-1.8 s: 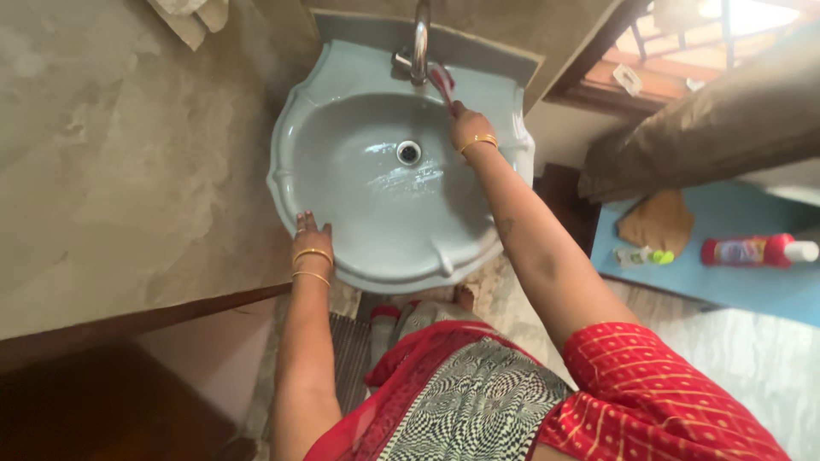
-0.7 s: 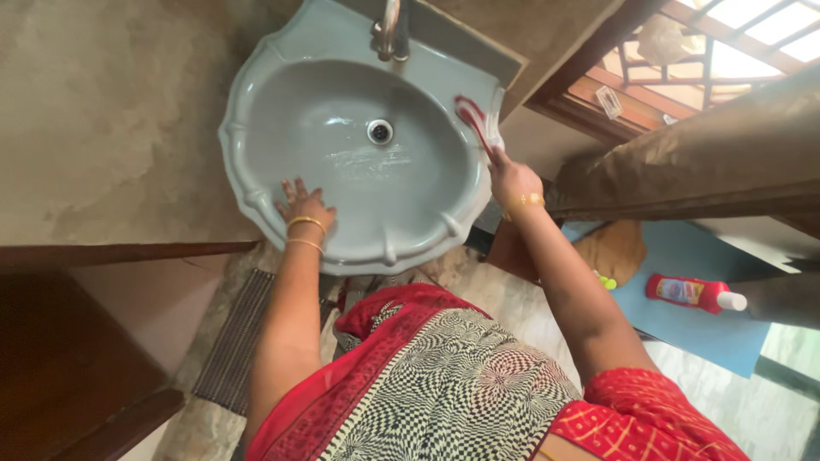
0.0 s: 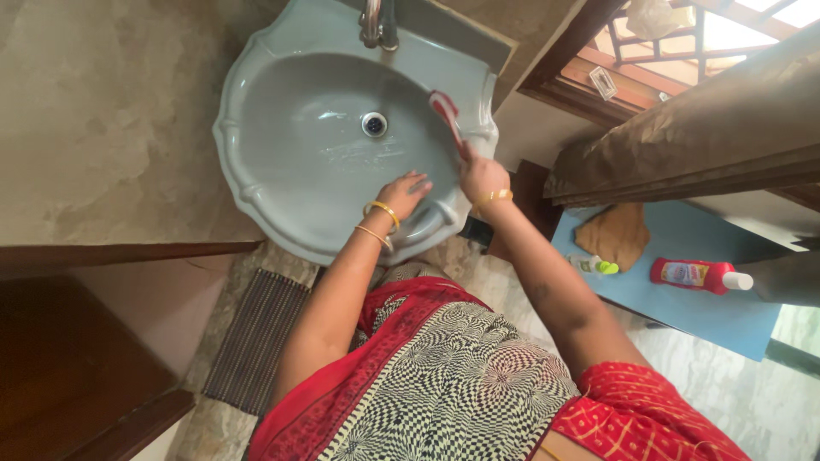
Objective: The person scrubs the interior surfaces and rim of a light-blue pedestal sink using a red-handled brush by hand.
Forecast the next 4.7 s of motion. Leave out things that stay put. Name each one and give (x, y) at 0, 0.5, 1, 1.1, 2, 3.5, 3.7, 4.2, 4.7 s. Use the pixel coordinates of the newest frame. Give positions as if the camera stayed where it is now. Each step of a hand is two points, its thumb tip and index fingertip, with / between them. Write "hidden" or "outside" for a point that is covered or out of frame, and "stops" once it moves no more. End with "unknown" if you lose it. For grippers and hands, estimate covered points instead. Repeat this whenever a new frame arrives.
red and white scrub brush: (454, 127) (417, 125) (429, 120) (440, 130) (427, 146) (296, 80) (350, 50) (326, 67) (358, 52)
left hand: (429, 186)/(423, 173) (422, 151)/(420, 142) (415, 135)/(421, 129) (421, 140)/(428, 134) (424, 151)/(432, 147) (259, 130)/(261, 132) (261, 127)/(265, 131) (281, 145)/(273, 126) (288, 146)/(272, 131)
right hand: (459, 161)/(461, 144) (437, 215)/(449, 175) (462, 214)/(465, 197) (461, 211)/(463, 196) (455, 194)/(454, 183) (309, 105)/(310, 95) (353, 74)/(354, 62) (342, 75)/(344, 67) (355, 78)/(358, 60)

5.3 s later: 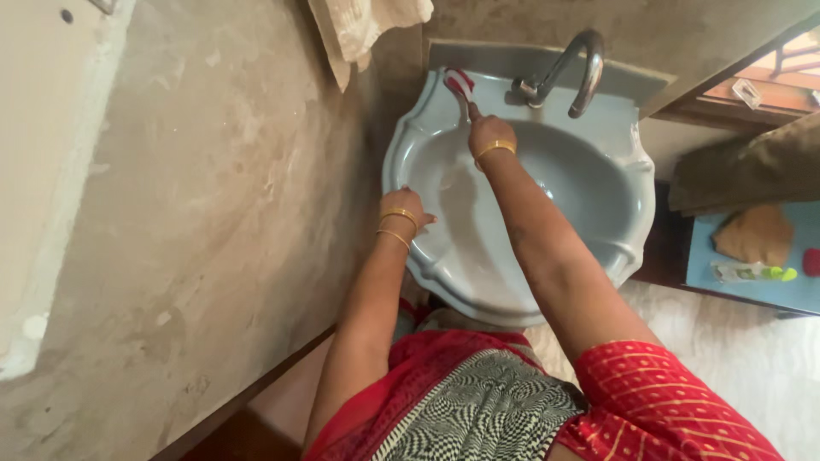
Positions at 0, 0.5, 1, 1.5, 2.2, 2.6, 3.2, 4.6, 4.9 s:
red and white scrub brush: (468, 101) (511, 109) (535, 132) (534, 129) (546, 147) (549, 139) (585, 154) (603, 156) (618, 155)
left hand: (435, 218)/(406, 193) (438, 215)/(403, 181) (436, 216)/(401, 178) (431, 224)/(403, 181) (432, 229)/(407, 189) (432, 229)/(403, 184) stops
right hand: (483, 133)/(475, 102) (512, 137)/(515, 117) (539, 168)/(540, 140) (543, 163)/(544, 136) (545, 183)/(552, 158) (549, 178)/(553, 151) (590, 170)/(590, 154) (602, 175)/(602, 161) (615, 177)/(618, 162)

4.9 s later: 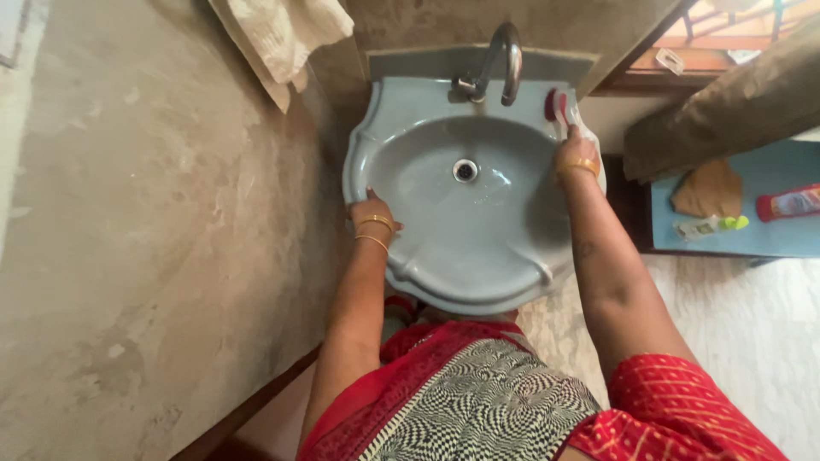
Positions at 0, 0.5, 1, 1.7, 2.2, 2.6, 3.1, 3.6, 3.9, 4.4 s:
red and white scrub brush: (564, 122) (522, 149) (450, 227) (427, 234) (471, 218) (543, 191) (478, 215) (438, 238) (548, 215) (522, 221)
left hand: (401, 227)/(365, 184) (402, 225)/(367, 183) (403, 228)/(368, 184) (401, 230)/(366, 186) (401, 232)/(368, 188) (402, 232)/(370, 189) (403, 233)/(371, 189) (404, 234)/(371, 190) (406, 233)/(377, 204) (430, 272)/(400, 242)
right hand: (564, 143)/(566, 128) (535, 164)/(534, 150) (471, 240)/(459, 227) (441, 247)/(437, 235) (482, 232)/(473, 215) (553, 206)/(552, 202) (501, 224)/(489, 215) (457, 252)/(451, 240) (534, 222)/(544, 221) (526, 231)/(528, 229)

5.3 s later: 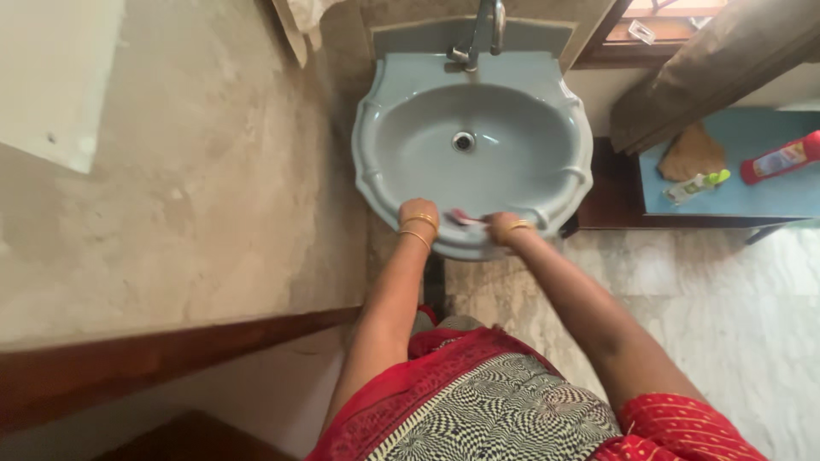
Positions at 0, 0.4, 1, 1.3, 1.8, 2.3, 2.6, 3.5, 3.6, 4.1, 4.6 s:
red and white scrub brush: (471, 222) (463, 223) (436, 218) (526, 178) (468, 196) (432, 209) (525, 178) (432, 204) (474, 191) (413, 184) (450, 199)
left hand: (427, 214)/(428, 215) (403, 199)/(395, 190) (408, 234)/(382, 208) (411, 232)/(379, 197) (410, 231)/(380, 198) (411, 233)/(378, 193) (414, 234)/(381, 195) (407, 227)/(392, 210) (407, 224)/(394, 212) (411, 224)/(390, 206) (412, 225)/(383, 199)
right hand: (484, 229)/(478, 218) (477, 233)/(471, 224) (454, 226)/(452, 216) (533, 182)/(537, 186) (482, 200)/(475, 194) (457, 218)/(451, 211) (522, 188)/(523, 186) (451, 214)/(442, 207) (485, 198)/(478, 191) (436, 197)/(426, 186) (456, 207)/(452, 198)

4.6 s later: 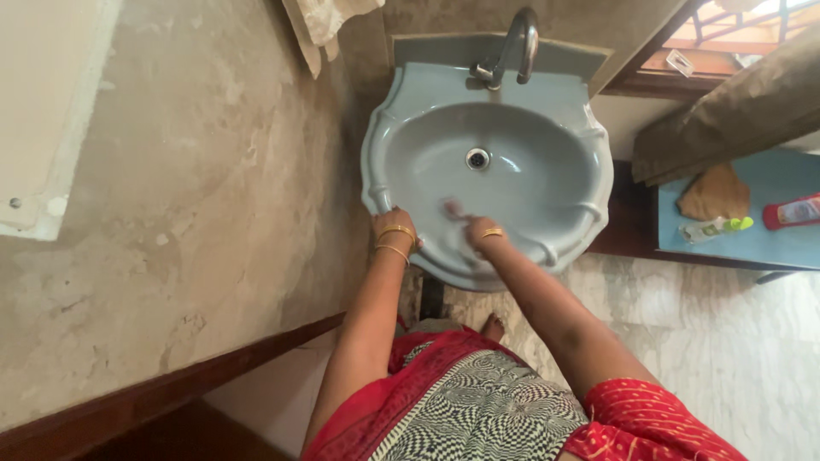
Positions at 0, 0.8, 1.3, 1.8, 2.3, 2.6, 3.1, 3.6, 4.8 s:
red and white scrub brush: (463, 216) (503, 235) (475, 235) (456, 237) (454, 242) (524, 226) (534, 219) (539, 225) (532, 129)
right hand: (468, 226)/(465, 215) (501, 233)/(516, 239) (491, 243)/(485, 240) (472, 249)/(469, 238) (474, 252)/(470, 243) (528, 239)/(527, 229) (535, 235)/(535, 230) (547, 232)/(551, 231) (554, 147)/(552, 142)

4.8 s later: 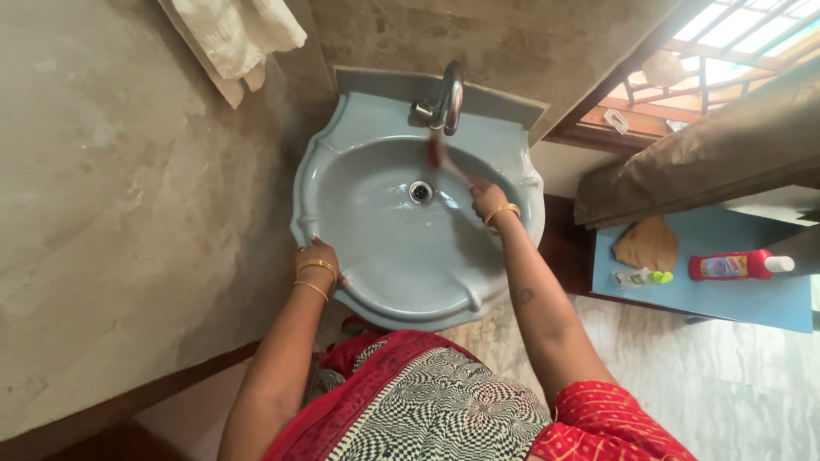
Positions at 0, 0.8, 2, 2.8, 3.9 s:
red and white scrub brush: (456, 172) (477, 165) (431, 156) (415, 123) (378, 146)
left hand: (344, 284)/(309, 234) (309, 202)/(298, 181) (319, 204)/(302, 173) (326, 213)/(304, 174) (327, 215)/(303, 173)
right hand: (475, 191)/(476, 185) (484, 183)/(485, 171) (436, 173)/(435, 156) (415, 160)/(412, 128) (400, 173)/(396, 151)

